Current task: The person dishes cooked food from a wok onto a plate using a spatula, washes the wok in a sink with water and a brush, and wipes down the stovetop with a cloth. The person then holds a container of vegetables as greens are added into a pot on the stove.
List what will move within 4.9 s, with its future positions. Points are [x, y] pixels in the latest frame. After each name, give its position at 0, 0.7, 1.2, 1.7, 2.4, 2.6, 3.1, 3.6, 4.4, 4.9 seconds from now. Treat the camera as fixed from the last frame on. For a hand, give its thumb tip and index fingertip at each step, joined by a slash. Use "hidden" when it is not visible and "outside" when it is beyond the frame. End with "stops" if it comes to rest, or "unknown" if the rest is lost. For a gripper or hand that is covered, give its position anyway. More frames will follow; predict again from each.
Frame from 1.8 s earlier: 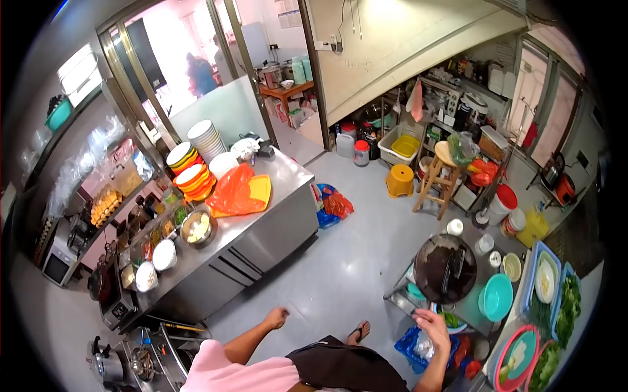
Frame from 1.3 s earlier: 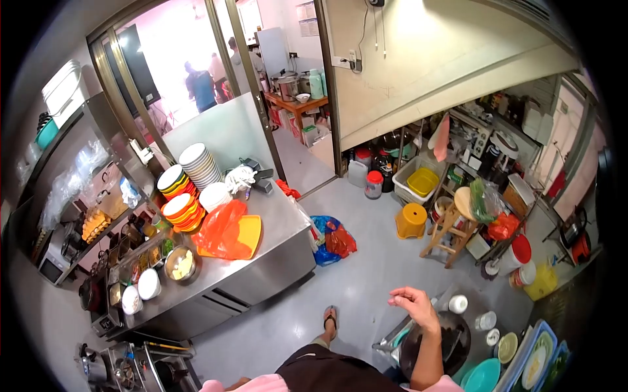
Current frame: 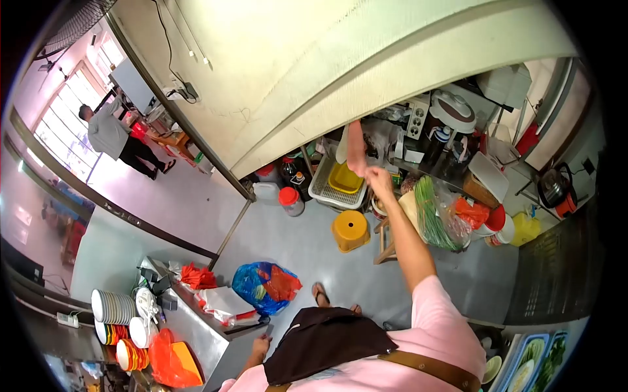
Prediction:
pink hand towel: [356, 150] [369, 147] [295, 202] [283, 231] [245, 269] [256, 246] [230, 270] [266, 263] [261, 266] [266, 258]
left hand: [272, 338]/[268, 334] [262, 261]/[260, 259] [299, 207]/[303, 195] [241, 254]/[222, 249] [228, 256]/[231, 239] [237, 255]/[244, 242] [202, 265]/[207, 254] [240, 248]/[254, 241] [243, 227]/[242, 213] [262, 243]/[251, 232]
right hand: [368, 171]/[366, 174] [381, 118]/[385, 113] [292, 229]/[286, 220] [229, 237]/[215, 241] [215, 238]/[204, 240] [232, 252]/[228, 247] [236, 282]/[220, 267] [252, 275]/[240, 253] [253, 241]/[243, 234] [252, 253]/[247, 253]

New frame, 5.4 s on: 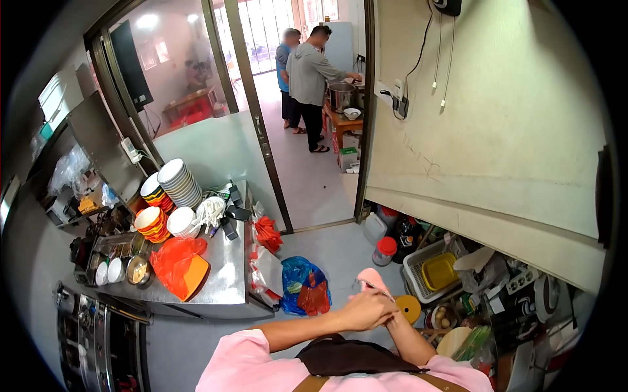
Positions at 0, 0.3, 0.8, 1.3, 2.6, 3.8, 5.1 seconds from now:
pink hand towel: [374, 285] [344, 303] [347, 284] [386, 304] [362, 300] [351, 288] [393, 298]
left hand: [387, 312]/[392, 306] [381, 262]/[389, 249] [359, 268]/[364, 257] [362, 281]/[384, 278] [358, 275]/[377, 266] [357, 276]/[370, 269] [411, 302]/[411, 301]
right hand: [370, 287]/[363, 281] [338, 304]/[336, 283] [338, 284]/[353, 254] [368, 236]/[367, 231] [357, 259]/[356, 250] [368, 286]/[360, 273] [425, 290]/[406, 293]

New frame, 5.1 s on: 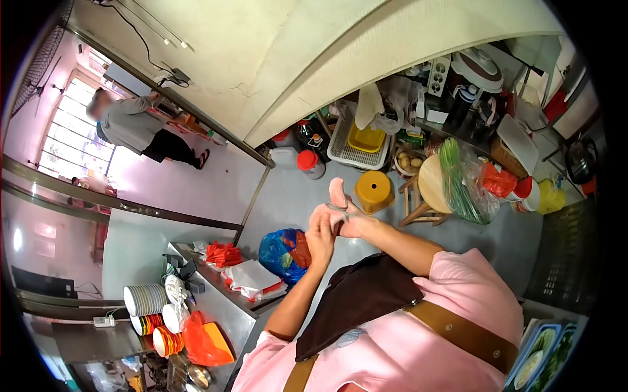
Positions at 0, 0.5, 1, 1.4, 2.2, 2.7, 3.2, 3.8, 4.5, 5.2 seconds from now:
pink hand towel: [332, 208] [342, 208] [359, 201] [367, 96] [359, 97] [362, 105] [362, 105] [362, 105] [362, 105] hidden
clear plastic container of pickled greens: hidden hidden hidden hidden hidden hidden [414, 327] [409, 326] [384, 340] outside
white plastic container lid: hidden hidden hidden hidden hidden hidden [416, 326] [409, 326] [384, 340] outside
left hand: [326, 216]/[330, 211] [338, 187]/[348, 190] [356, 189]/[359, 191] [331, 232]/[331, 232] [339, 255]/[338, 253] [331, 263]/[332, 263] [384, 308]/[384, 305] [417, 316]/[415, 312] [379, 333]/[381, 324] outside
right hand: [334, 189]/[321, 207] [356, 188]/[357, 188] [370, 150]/[370, 152] [391, 80]/[389, 79] [373, 74]/[373, 78] [396, 265]/[396, 265] [413, 340]/[408, 340] [401, 336]/[399, 335] [380, 354]/[379, 350] outside

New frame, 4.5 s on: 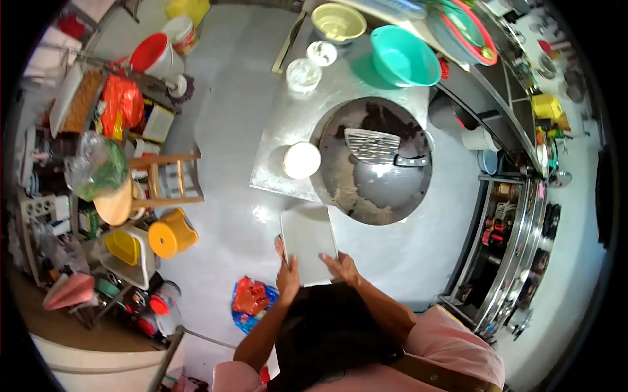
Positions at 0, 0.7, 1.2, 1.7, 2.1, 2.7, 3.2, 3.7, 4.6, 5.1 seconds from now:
clear plastic container of pickled greens: [309, 246] [480, 267] [528, 244] [543, 239] [542, 235] stops
white plastic container lid: [309, 244] [481, 265] [528, 243] [542, 239] [540, 236] [543, 235] [544, 264] [525, 260] stops
left hand: [295, 257]/[286, 250] [479, 267]/[469, 261] [530, 235]/[520, 233] [549, 231]/[542, 227] [547, 225]/[544, 225] [547, 228]/[544, 224] [545, 219]/[540, 219] [546, 219]/[540, 219] [532, 232]/[528, 231] [542, 216]/[540, 213]
right hand: [325, 258]/[326, 251] [482, 283]/[476, 279] [531, 258]/[522, 259] [543, 249]/[536, 248] [542, 246]/[536, 248] [550, 247]/[544, 253] [546, 279]/[546, 276] [527, 261]/[524, 256] [510, 316]/[507, 317] [522, 322]/[522, 322]

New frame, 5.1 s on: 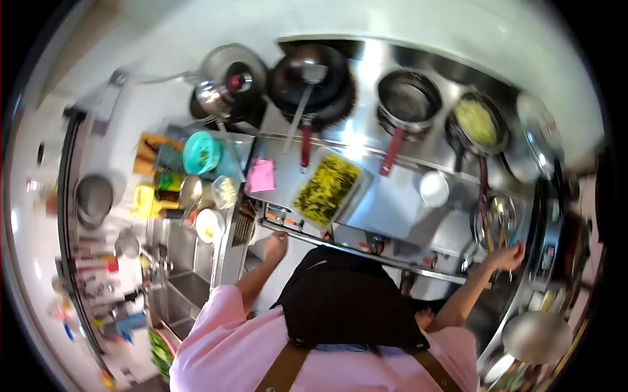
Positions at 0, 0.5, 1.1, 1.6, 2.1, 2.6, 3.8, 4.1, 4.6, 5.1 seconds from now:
long steel ladle: [223, 132] [225, 133] [212, 103] [190, 116] [155, 122] [213, 90] [354, 103] [360, 90] [252, 68] [194, 114]
left hand: [288, 235]/[285, 234] [237, 165]/[232, 163] [216, 121]/[218, 122] [184, 128]/[178, 133] [147, 148]/[143, 155] [163, 154]/[162, 159] [307, 166]/[301, 167] [293, 160]/[289, 149] [210, 149]/[218, 156] [195, 138]/[194, 142]
right hand: [519, 247]/[522, 242] [447, 180]/[455, 167] [376, 210]/[377, 201] [357, 190]/[357, 184] [361, 185]/[358, 175] [375, 221]/[372, 210] [401, 263]/[401, 255] [395, 258]/[395, 249] [365, 231]/[362, 222] [330, 218]/[328, 213]

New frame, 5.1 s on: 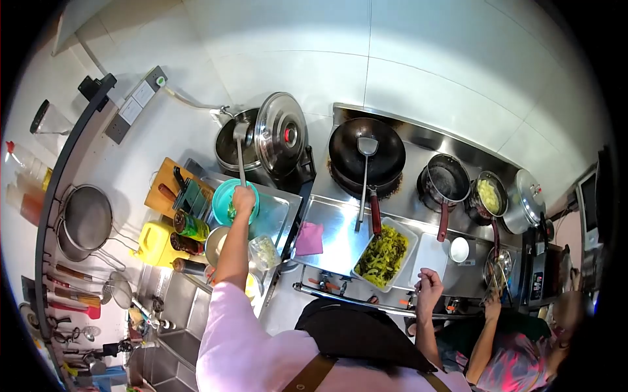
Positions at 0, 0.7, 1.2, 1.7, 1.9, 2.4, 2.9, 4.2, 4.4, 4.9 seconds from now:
long steel ladle: [240, 157] [237, 159] [240, 134] [401, 160] [434, 180] [447, 182] [446, 182] [270, 174] [272, 182] [299, 190]
left hand: [250, 186]/[244, 190] [238, 168]/[232, 173] [228, 175]/[216, 187] [364, 208]/[361, 210] [404, 222]/[396, 225] [421, 230]/[417, 229] [415, 216]/[411, 219] [286, 208]/[277, 213] [288, 227]/[278, 224] [315, 291]/[310, 289]
right hand: [425, 275]/[422, 272] [416, 280]/[414, 275] [410, 276]/[407, 272] [432, 289]/[429, 284] [441, 295]/[438, 290] [445, 299]/[443, 293] [439, 294]/[436, 289] [424, 295]/[422, 290] [448, 300]/[448, 297] [505, 293]/[505, 297]

